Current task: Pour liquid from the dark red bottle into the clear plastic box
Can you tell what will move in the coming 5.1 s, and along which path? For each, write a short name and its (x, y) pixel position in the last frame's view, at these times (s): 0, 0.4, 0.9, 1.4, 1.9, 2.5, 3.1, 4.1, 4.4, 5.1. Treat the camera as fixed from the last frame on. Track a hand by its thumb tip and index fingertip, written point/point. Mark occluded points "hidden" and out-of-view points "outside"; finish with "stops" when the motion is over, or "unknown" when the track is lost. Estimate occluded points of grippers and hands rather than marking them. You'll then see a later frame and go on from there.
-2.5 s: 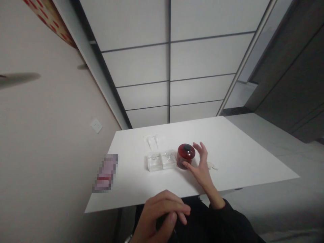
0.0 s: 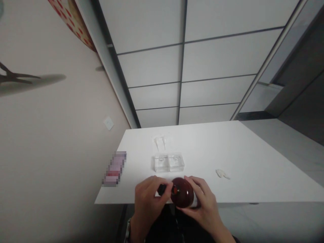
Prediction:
dark red bottle: (183, 193) (192, 184) (192, 186) (190, 184) (187, 182) (179, 181) stops
small black bottle cap: (163, 190) (144, 159) (146, 160) (148, 159) (149, 158) (149, 158) hidden hidden hidden hidden
clear square container: (161, 163) (161, 163) (161, 163) (161, 163) (158, 171) (160, 175) (161, 174) stops
left hand: (167, 179)/(167, 189) (147, 160)/(147, 158) (148, 160)/(148, 157) (162, 175)/(156, 151) (160, 179)/(152, 159) (160, 187)/(156, 160) (162, 186)/(165, 156) (165, 184)/(167, 159) (165, 185)/(167, 161) (165, 184)/(168, 161)
right hand: (179, 201)/(184, 177) (186, 189)/(193, 171) (185, 192)/(192, 172) (184, 192)/(195, 171) (183, 194)/(188, 172) (177, 193)/(181, 168) (176, 195)/(185, 167) stops

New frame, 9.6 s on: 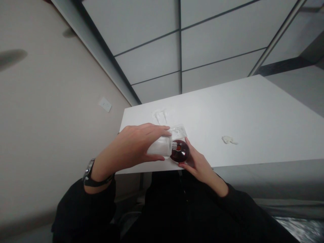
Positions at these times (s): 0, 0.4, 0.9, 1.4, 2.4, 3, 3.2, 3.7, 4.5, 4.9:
clear square container: (160, 146) (161, 147) (162, 147) (164, 147) (166, 147) (169, 148) (170, 148) (173, 148) (178, 149) (181, 150)

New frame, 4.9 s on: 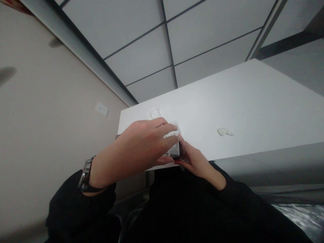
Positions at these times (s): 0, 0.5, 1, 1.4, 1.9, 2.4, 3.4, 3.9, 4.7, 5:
clear square container: (172, 148) (173, 149) (179, 152) (181, 154) (182, 154) (176, 148) (181, 153) (181, 153) stops
left hand: (169, 157)/(174, 141) (171, 159)/(174, 141) (175, 152)/(179, 143) (179, 151)/(182, 142) (177, 147)/(182, 141) (174, 155)/(178, 139) (178, 150)/(183, 139) (178, 150)/(184, 139) (179, 150)/(185, 139) (181, 148)/(186, 139)
right hand: (175, 160)/(177, 134) (174, 160)/(176, 136) (176, 159)/(175, 140) (175, 159)/(175, 142) (176, 159)/(175, 141) (176, 160)/(177, 136) (176, 160)/(175, 142) (175, 159)/(175, 142) (176, 159)/(175, 142) (176, 159)/(175, 145)

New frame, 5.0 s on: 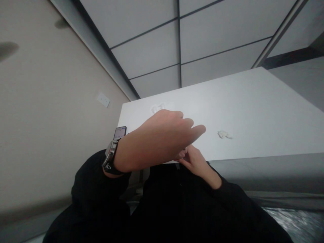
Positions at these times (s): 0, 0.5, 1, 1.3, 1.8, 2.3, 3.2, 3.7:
clear square container: (185, 149) (186, 150) (171, 140) (153, 140) (156, 149) (158, 148) stops
left hand: (183, 144)/(189, 136) (183, 145)/(190, 136) (173, 149)/(181, 130) (162, 148)/(161, 129) (152, 159)/(147, 137) (165, 158)/(155, 135) (170, 164)/(156, 142) (168, 163)/(154, 142)
right hand: (175, 156)/(175, 142) (175, 156)/(175, 142) (174, 157)/(178, 133) (174, 157)/(178, 135) (177, 158)/(180, 139) (175, 159)/(179, 137) (173, 159)/(180, 138) (173, 160)/(185, 137)

